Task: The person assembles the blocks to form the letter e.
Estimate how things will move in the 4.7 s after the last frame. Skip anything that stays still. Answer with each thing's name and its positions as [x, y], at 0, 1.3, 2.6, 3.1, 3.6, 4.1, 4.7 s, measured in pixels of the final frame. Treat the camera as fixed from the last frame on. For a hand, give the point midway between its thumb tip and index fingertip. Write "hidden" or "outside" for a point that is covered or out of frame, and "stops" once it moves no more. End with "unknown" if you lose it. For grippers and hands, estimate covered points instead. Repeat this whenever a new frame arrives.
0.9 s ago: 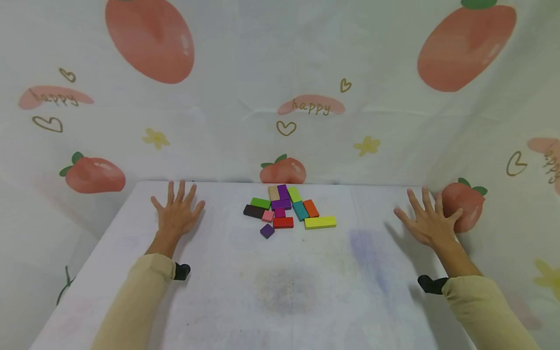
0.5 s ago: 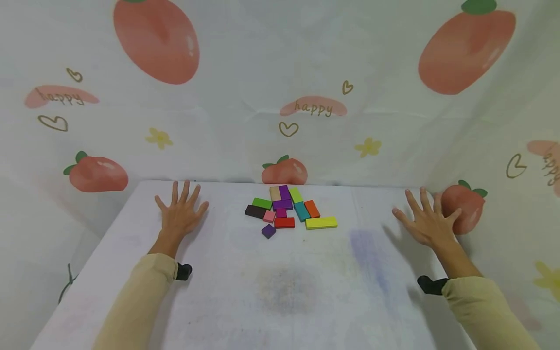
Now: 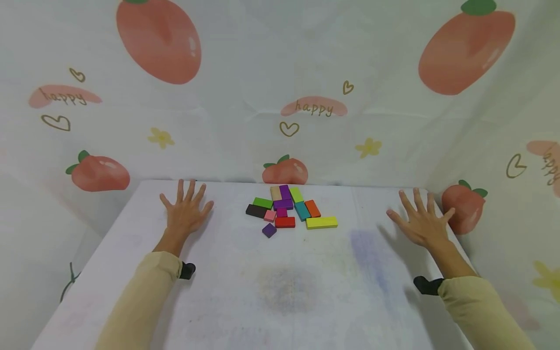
red block: [285, 223] [285, 223] [290, 227] [294, 232] hidden hidden hidden
long yellow block: [322, 223] [322, 223] [323, 225] [325, 230] [329, 239] [333, 247] [335, 252]
right hand: [395, 202] [348, 221] [330, 239] [333, 245] [339, 256] [343, 265] [346, 271]

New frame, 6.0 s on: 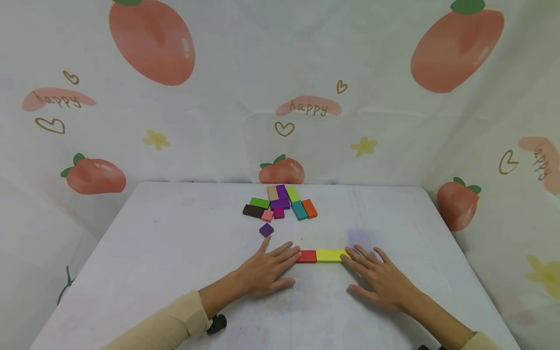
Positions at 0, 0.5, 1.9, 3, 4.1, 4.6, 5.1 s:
small dark purple square block: [266, 230] [266, 230] [266, 230] [268, 240] [280, 254] [285, 257] [288, 258]

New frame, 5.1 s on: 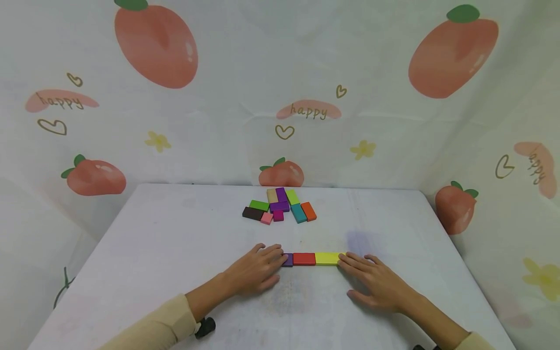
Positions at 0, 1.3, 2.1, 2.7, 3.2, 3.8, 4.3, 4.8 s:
orange block: [309, 211] [309, 211] [309, 211] [312, 212] [322, 220] [333, 230] [342, 236] [345, 239]
left hand: [281, 271] [288, 243] [305, 217] [309, 221] [318, 229] [328, 240] [336, 247] [339, 251]

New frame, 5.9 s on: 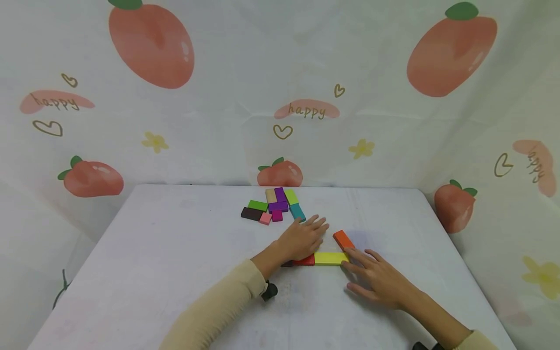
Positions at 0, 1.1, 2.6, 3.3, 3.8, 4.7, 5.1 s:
teal block: [297, 212] [304, 218] [320, 221] [324, 225] stops
left hand: [325, 235] [300, 219] [318, 230] [322, 233] [324, 235] [302, 212] [298, 214]

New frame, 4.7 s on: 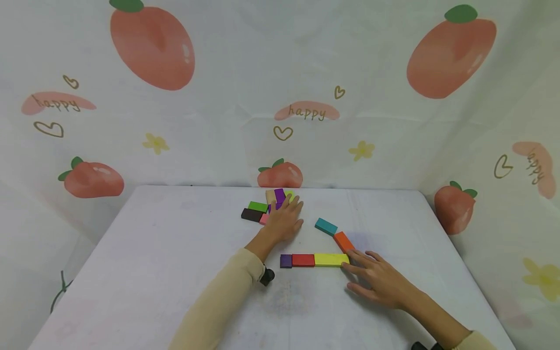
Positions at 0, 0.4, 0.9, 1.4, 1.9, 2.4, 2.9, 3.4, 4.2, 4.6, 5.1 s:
lime green block: [291, 196] [292, 198] [301, 209] [295, 216] [297, 221] [299, 223] [299, 223] [301, 222] stops
left hand: [302, 213] [298, 215] [304, 226] [299, 231] [296, 236] [293, 236] stops

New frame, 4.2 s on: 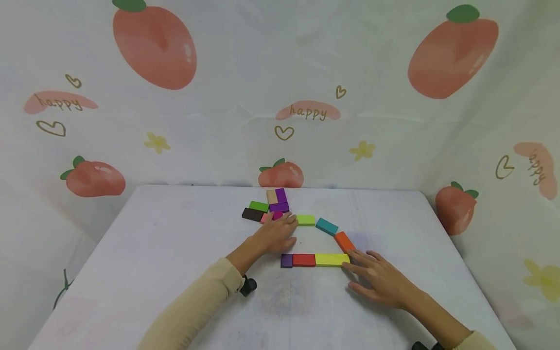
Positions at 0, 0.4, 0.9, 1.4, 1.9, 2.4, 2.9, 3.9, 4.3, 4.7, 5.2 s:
purple rectangular block: [279, 207] [279, 207] [279, 207] [279, 207] [279, 207] [279, 207] [280, 207] [285, 213] [283, 218] [282, 224] [284, 228]

